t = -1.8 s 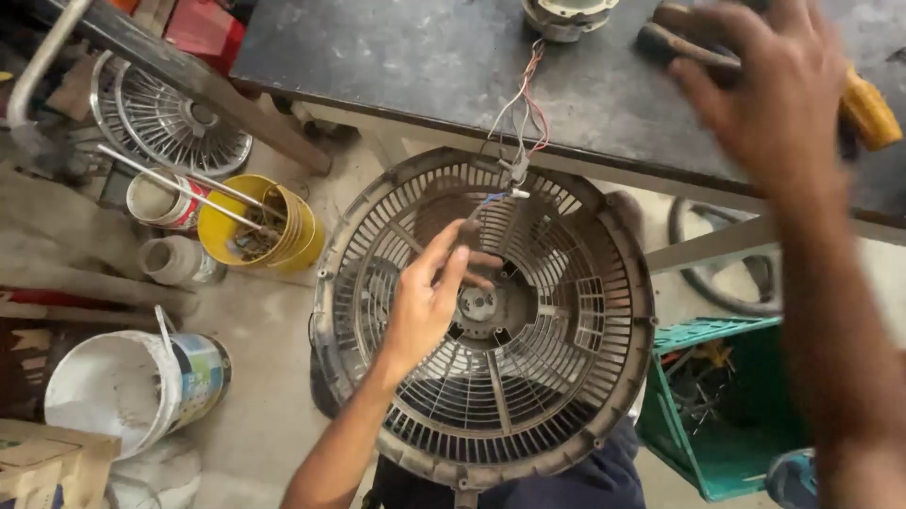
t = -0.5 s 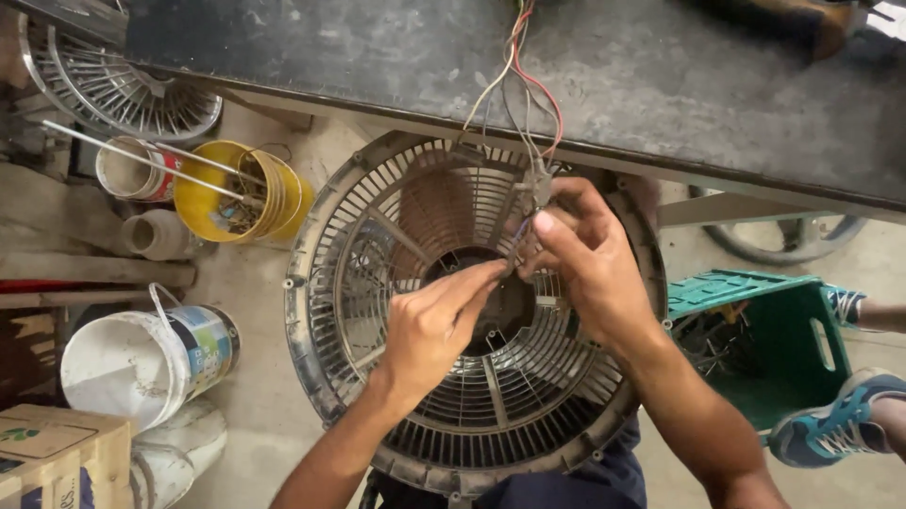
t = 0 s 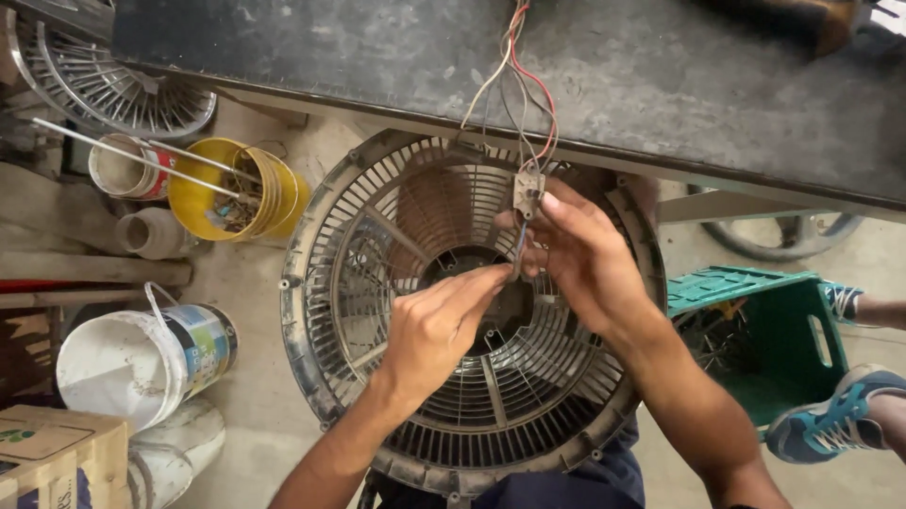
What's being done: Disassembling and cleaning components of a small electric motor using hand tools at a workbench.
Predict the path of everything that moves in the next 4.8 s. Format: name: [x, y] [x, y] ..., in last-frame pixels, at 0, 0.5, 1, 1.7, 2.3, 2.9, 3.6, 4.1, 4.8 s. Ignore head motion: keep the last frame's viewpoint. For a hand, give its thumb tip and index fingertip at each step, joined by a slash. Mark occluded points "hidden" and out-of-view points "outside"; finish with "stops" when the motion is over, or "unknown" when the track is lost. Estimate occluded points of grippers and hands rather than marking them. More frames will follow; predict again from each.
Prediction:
motor wire bundle with switch: [528, 191] [529, 195] [532, 199] [545, 184] [539, 180] [507, 185] [560, 175] [591, 170] [575, 165]
left hand: [492, 285]/[510, 276] [504, 285]/[524, 275] [500, 292]/[517, 275] [472, 286]/[459, 236] [457, 274]/[469, 232] [429, 254]/[463, 244] [468, 271]/[480, 259] [466, 275]/[477, 266] [455, 274]/[461, 259]
right hand: [550, 201]/[514, 186] [540, 200]/[514, 186] [540, 206]/[510, 195] [554, 202]/[535, 197] [552, 201]/[540, 188] [515, 222]/[514, 195] [504, 221]/[503, 222] [534, 217]/[528, 206] [538, 218]/[528, 201]

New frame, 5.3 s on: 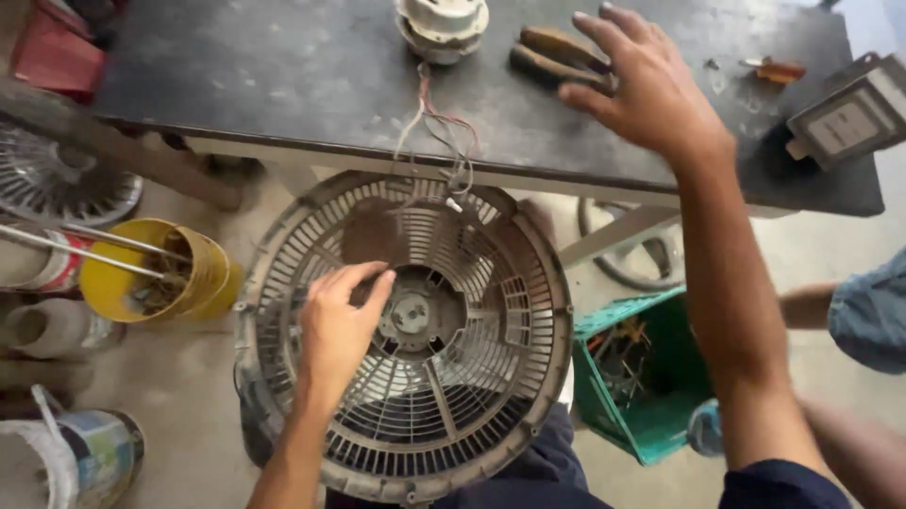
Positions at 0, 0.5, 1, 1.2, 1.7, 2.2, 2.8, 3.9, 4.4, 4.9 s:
round metal electric motor: [442, 24] [442, 24] [442, 24] [442, 24] [442, 24] [442, 24] outside outside [458, 42] [435, 88]
cutting pliers with worn yellow-black handles: [559, 59] [681, 209] [456, 421] [478, 431] [498, 431] [585, 356] [605, 70] [606, 76] stops
motor wire bundle with switch: [456, 177] [456, 177] [456, 177] [456, 177] [456, 177] [456, 177] [456, 177] [473, 156] [496, 168] [493, 188]
left hand: [390, 279]/[385, 268] [435, 387]/[468, 347] [429, 376]/[446, 378] [461, 391]/[481, 406] [489, 414]/[499, 385] [385, 395]/[395, 367] [500, 35]/outside outside outside [461, 73]/[403, 30]
right hand: [563, 94]/[580, 14] [632, 254]/[728, 195] [501, 483]/[496, 398] [527, 485]/[483, 429] [510, 492]/[479, 465] [583, 384]/[563, 348] [586, 112]/[620, 94] [589, 106]/[614, 98] [602, 98]/[636, 81] [477, 174]/[494, 154]

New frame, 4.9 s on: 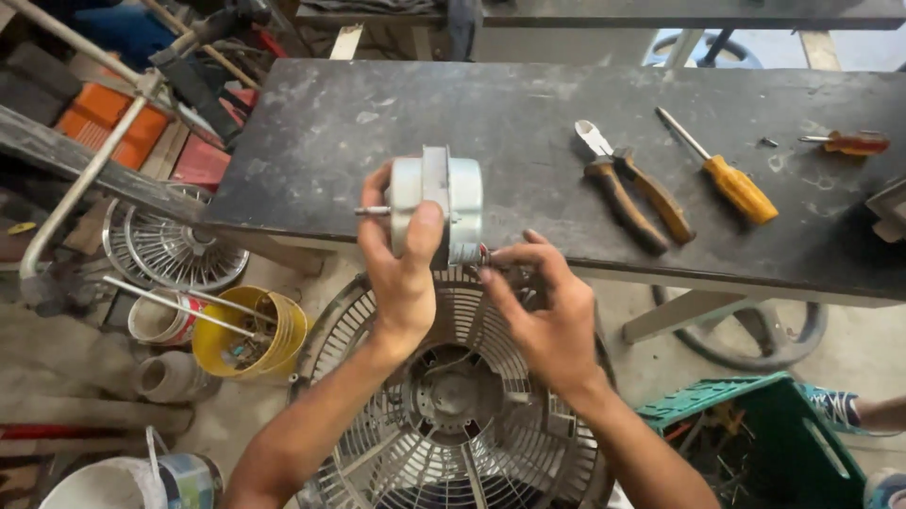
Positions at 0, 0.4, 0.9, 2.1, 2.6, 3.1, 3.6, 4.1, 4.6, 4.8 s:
round metal electric motor: [436, 206] [432, 198] [452, 206] [430, 235] [446, 275] [483, 328] [486, 322] [481, 309] [474, 308] [473, 307]
motor wire bundle with switch: [512, 280] [496, 286] [489, 309] [496, 310] hidden hidden hidden [499, 390] [493, 382] [493, 381]
left hand: [441, 206]/[408, 162] [434, 208]/[422, 164] [447, 201]/[451, 166] [419, 236]/[414, 201] [442, 308]/[433, 224] [466, 352]/[488, 274] [433, 304]/[504, 281] [428, 276]/[505, 275] [422, 270]/[498, 277] [417, 277]/[490, 273]
right hand: [481, 277]/[496, 259] [497, 267]/[492, 247] [484, 317]/[456, 314] [497, 321]/[502, 307] [480, 346]/[489, 335] [459, 388]/[527, 279] [445, 372]/[531, 280] [455, 381]/[537, 285] [449, 374]/[526, 290] [450, 374]/[527, 288]

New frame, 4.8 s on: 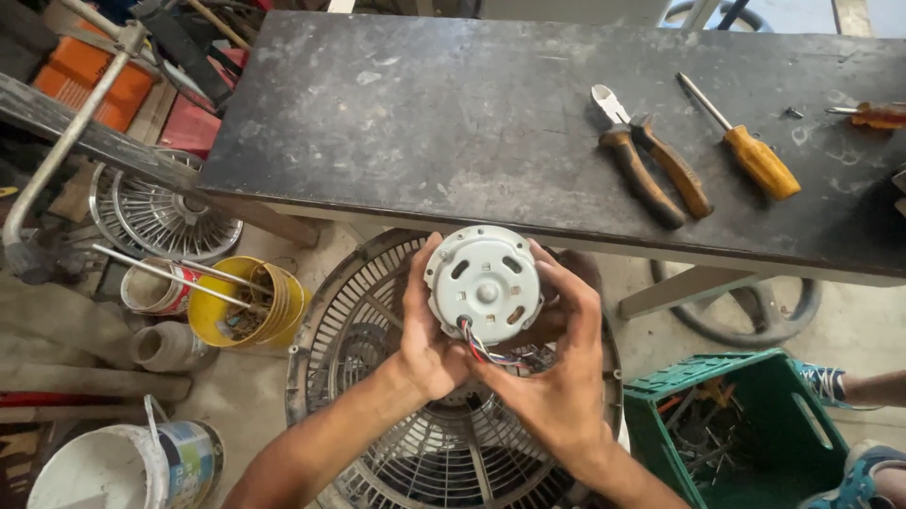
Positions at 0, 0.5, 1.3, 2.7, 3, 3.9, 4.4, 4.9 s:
round metal electric motor: [484, 284] [478, 287] [490, 167] [488, 142] stops
cutting pliers with worn yellow-black handles: [640, 147] [640, 147] [640, 147] [571, 397] [532, 399] [458, 348] [468, 336] [465, 339]
motor wire bundle with switch: [504, 361] [528, 390] [519, 291] [509, 294] [509, 294] [499, 301] stops
left hand: [425, 252]/[501, 249] [411, 253]/[490, 244] [537, 205]/[475, 125] [431, 337]/[435, 319] [423, 332]/[423, 310] [407, 339]/[407, 326] [404, 344]/[405, 332] [404, 344]/[405, 334]
right hand: [461, 353]/[544, 264] [525, 326]/[535, 309] [531, 311]/[523, 281] [591, 387]/[582, 427] [545, 440]/[532, 414] [516, 374]/[475, 338] [513, 345]/[486, 308] [509, 356]/[487, 309]

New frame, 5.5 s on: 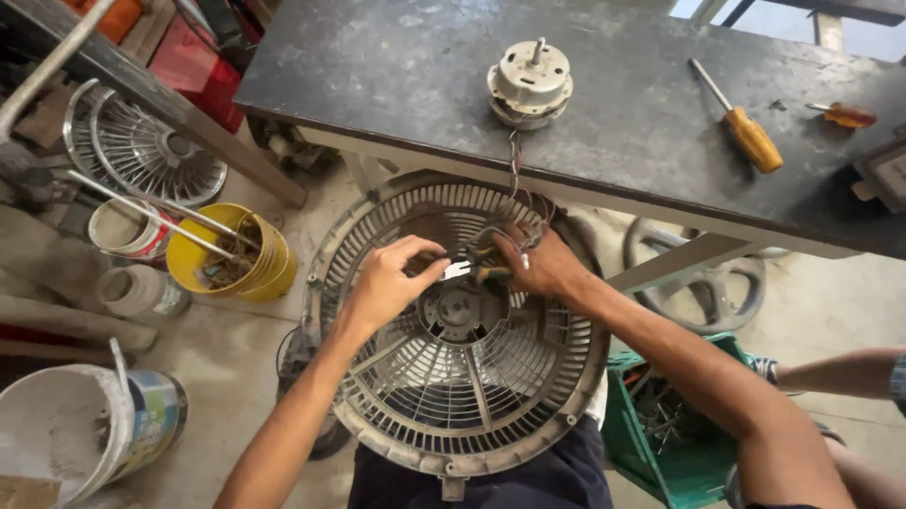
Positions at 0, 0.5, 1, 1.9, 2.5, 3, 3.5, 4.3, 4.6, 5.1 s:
round plastic fan grille: [456, 315] [456, 315] [456, 315] [456, 315] [456, 315] [456, 315] [456, 315] [387, 339] [143, 484] [211, 455]
cutting pliers with worn yellow-black handles: [484, 266] hidden hidden [482, 266] [568, 326] [656, 102] [646, 114] stops
motor wire bundle with switch: [529, 226] hidden hidden [528, 222] [462, 205] [426, 15] [424, 25] [421, 46] stops
right hand: [504, 277]/[488, 231] [484, 273]/[485, 253] [504, 258]/[504, 253] [501, 274]/[498, 249] [604, 333]/[587, 317] [656, 126]/[689, 92] [643, 135]/[679, 91] [525, 384]/[515, 363] [338, 439]/[349, 394] [433, 348]/[427, 342]

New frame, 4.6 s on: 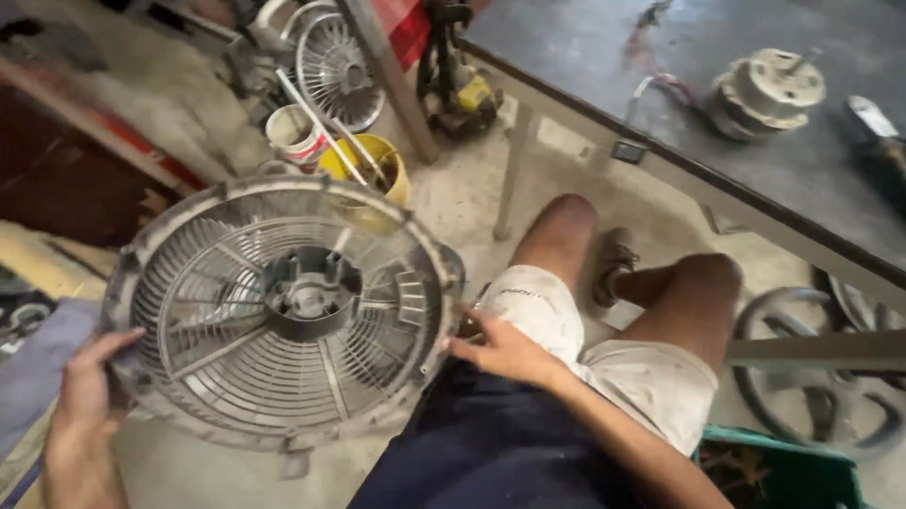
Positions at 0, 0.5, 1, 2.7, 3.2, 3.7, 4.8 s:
round plastic fan grille: [290, 311] [308, 329] [344, 281] hidden hidden [457, 198] [457, 198]
large yellow-handled screwdriver: outside outside outside outside outside outside [880, 192]
left hand: [144, 332]/[144, 323] [241, 374]/[250, 374] [334, 320]/[335, 330] unknown
right hand: [451, 343]/[461, 315] [565, 300]/[552, 297] [612, 309]/[601, 305] unknown

